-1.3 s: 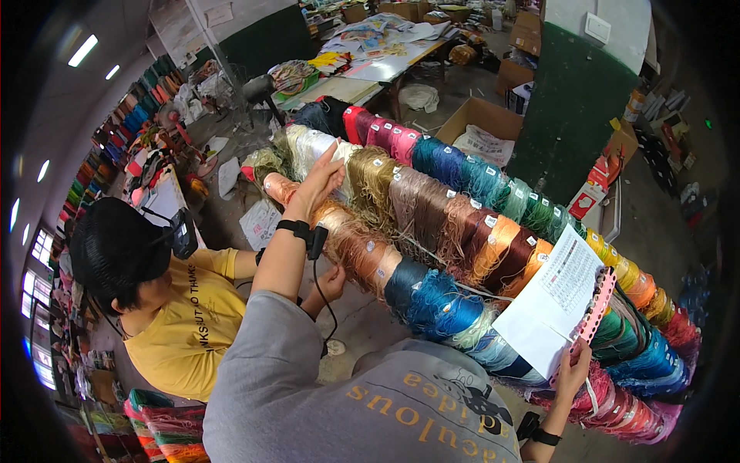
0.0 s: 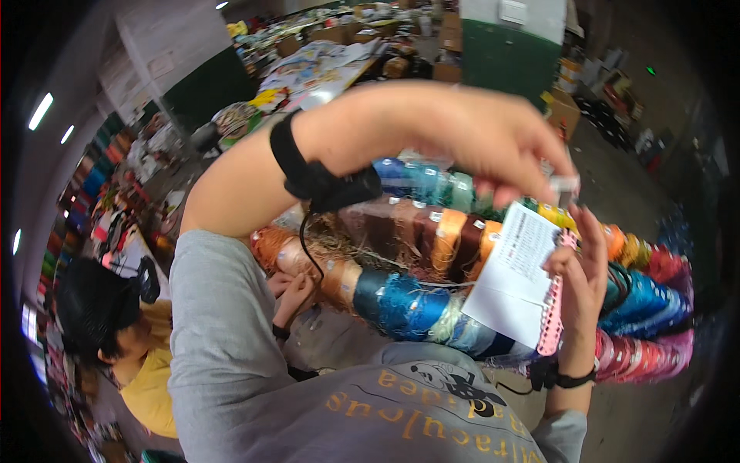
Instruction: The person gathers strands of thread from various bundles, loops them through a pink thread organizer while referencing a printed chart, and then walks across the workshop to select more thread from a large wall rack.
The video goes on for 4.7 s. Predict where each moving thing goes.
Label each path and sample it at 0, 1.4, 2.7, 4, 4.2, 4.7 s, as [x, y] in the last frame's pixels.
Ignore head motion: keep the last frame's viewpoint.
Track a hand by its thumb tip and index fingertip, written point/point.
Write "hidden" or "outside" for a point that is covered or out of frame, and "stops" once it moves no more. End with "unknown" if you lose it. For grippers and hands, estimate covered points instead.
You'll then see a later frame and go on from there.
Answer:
printed colour chart sheet: [516, 275] [516, 275] [516, 275] [514, 278] [503, 282] [272, 266]
pink organizer with brown and pale threads: [557, 292] [556, 292] [557, 289] [562, 282] [589, 330] [364, 338]
left hand: [547, 191]/[563, 182] [543, 316]/[539, 317] [546, 324]/[549, 323] [482, 278]/[476, 279] [467, 285]/[459, 285] [267, 310]/[268, 315]
right hand: [565, 259]/[578, 217] [559, 316]/[557, 312] [553, 320]/[554, 314] [551, 322]/[568, 299] [583, 314]/[590, 298] unknown

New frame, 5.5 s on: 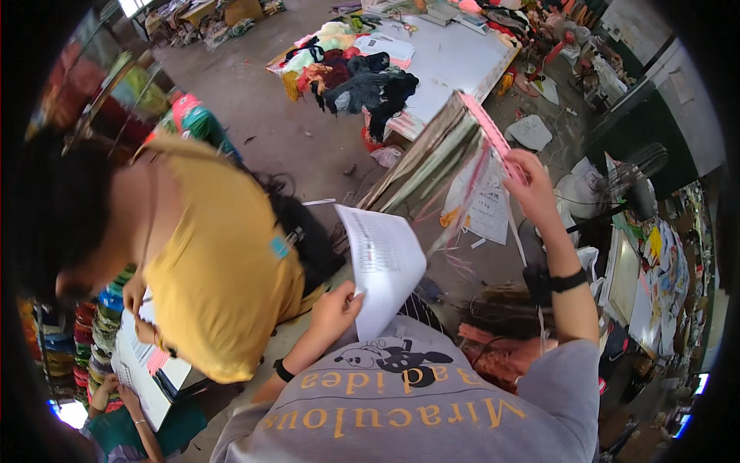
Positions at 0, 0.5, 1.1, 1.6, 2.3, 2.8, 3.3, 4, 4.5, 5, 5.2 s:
printed colour chart sheet: [382, 264] [355, 184] [290, 119] [241, 79] [190, 50] [218, 21] [229, 7] outside outside outside outside
pink organizer with brown and pale threads: [490, 134] [443, 46] outside [226, 1] outside outside outside outside outside outside outside
left hand: [362, 296]/[353, 297] [338, 214]/[335, 218] [273, 118]/[270, 120] [232, 78]/[230, 82] [180, 60]/[177, 58] [202, 29]/[205, 25] [217, 11]/[218, 10] outside outside outside outside
right hand: [509, 184]/[509, 161] [457, 76]/[455, 64] [324, 2]/outside [245, 7]/[240, 1] [221, 4]/outside [257, 3]/outside outside [284, 2]/outside outside outside outside

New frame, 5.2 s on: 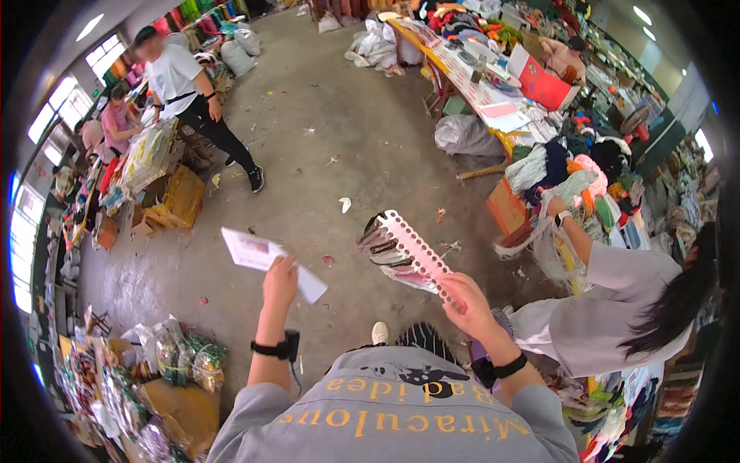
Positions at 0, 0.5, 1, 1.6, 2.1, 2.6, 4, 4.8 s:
printed colour chart sheet: [268, 259] [366, 160] [338, 100] [354, 47] [356, 30] [383, 12] [416, 28] [422, 25]
pink organizer with brown and pale threads: [416, 252] [408, 114] [396, 50] [399, 23] [407, 5] [434, 16] [437, 27] [437, 27]
left hand: [296, 269]/[295, 256] [370, 143]/[372, 139] [326, 107]/[325, 107] [347, 47]/[349, 47] [348, 31]/[351, 30] [374, 12]/[378, 10] [403, 24]/[408, 24] [421, 21]/[422, 24]
right hand: [449, 304]/[444, 283] [435, 160]/[430, 142] [417, 75]/[412, 65] [407, 41]/[407, 34] [408, 16]/[410, 14] [430, 24]/[432, 23] [421, 31]/[422, 33] [423, 27]/[423, 28]

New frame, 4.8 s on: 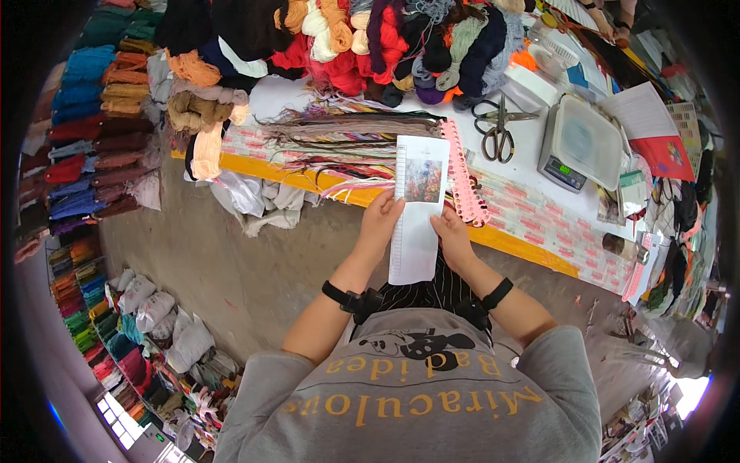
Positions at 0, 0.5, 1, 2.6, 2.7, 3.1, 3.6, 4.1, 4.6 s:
printed colour chart sheet: [417, 208] [422, 236] [381, 218] [469, 253] [472, 262] [502, 369] [466, 444] outside outside
pink organizer with brown and pale threads: [458, 168] [458, 168] [453, 158] [450, 212] [459, 221] [500, 358] [445, 443] outside outside
pink organizer with multicoloured threads: [478, 204] [478, 204] [457, 194] [433, 231] [440, 238] [480, 352] [436, 433] outside outside
left hand: [402, 203]/[402, 192] [410, 227]/[408, 222] [351, 241]/[351, 240] [435, 268]/[438, 263] [439, 277]/[442, 270] [465, 370]/[483, 359] [457, 432]/[465, 430] outside outside
right hand: [434, 215]/[430, 210] [451, 206]/[457, 189] [455, 186]/[468, 173] [454, 279]/[454, 272] [456, 287]/[455, 281] [456, 382]/[474, 375] [439, 445]/[443, 445] outside outside

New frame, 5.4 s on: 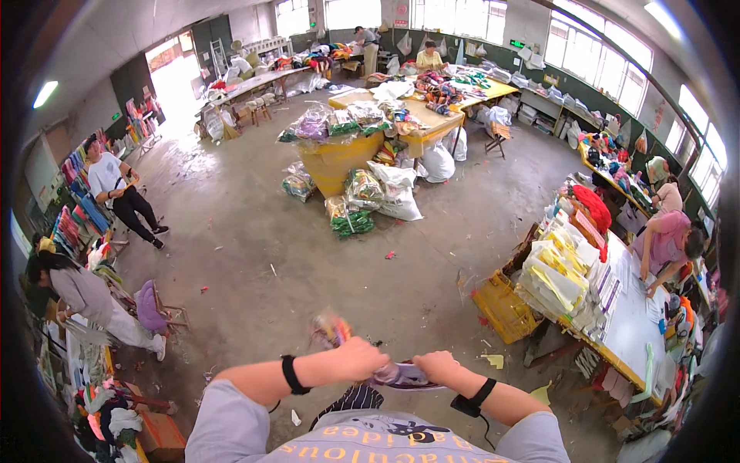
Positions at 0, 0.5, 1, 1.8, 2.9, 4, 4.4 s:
printed colour chart sheet: [407, 375] [403, 238] [472, 199] [461, 151] [424, 129] [430, 119] [430, 119]
pink organizer with brown and pale threads: [391, 375] [410, 276] [467, 222] [467, 172] [437, 142] [434, 131] [434, 131]
pink organizer with multicoloured threads: [395, 380] [423, 286] [471, 230] [471, 175] [441, 143] [438, 134] [438, 134]
left hand: [371, 370]/[374, 362] [392, 236]/[407, 241] [438, 196]/[438, 197] [471, 145]/[466, 140] [444, 113]/[442, 117] [422, 135]/[424, 137] [460, 173]/[460, 176]
right hand: [426, 368]/[421, 363] [436, 259]/[430, 251] [477, 208]/[476, 203] [475, 150]/[475, 149] [446, 118]/[446, 119] [448, 124]/[447, 124] [451, 141]/[451, 142]

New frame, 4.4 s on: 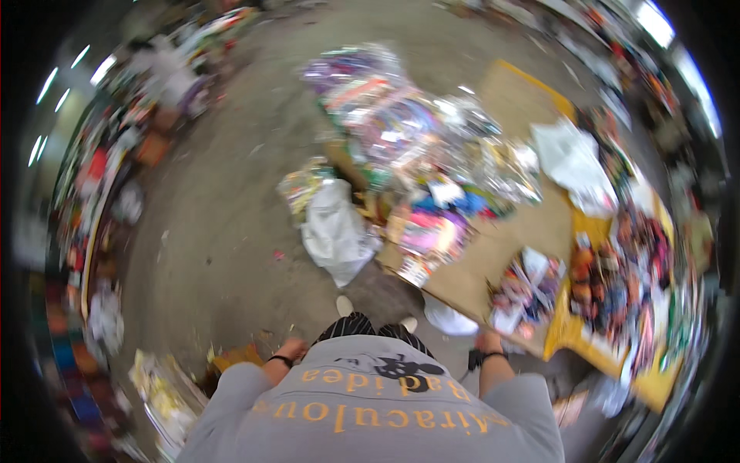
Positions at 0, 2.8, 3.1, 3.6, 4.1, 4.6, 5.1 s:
left hand: [307, 344]/[307, 345] [135, 251]/[138, 251] [142, 252]/[144, 254] [116, 226]/[117, 226] [116, 208]/[117, 209] [116, 182]/[119, 182] [121, 178]/[123, 178]
right hand: [475, 337]/[477, 337] [165, 169]/[167, 170] [142, 174]/[143, 175] [140, 165]/[141, 165] [140, 157]/[141, 158] [131, 158]/[133, 157] [130, 162]/[133, 160]

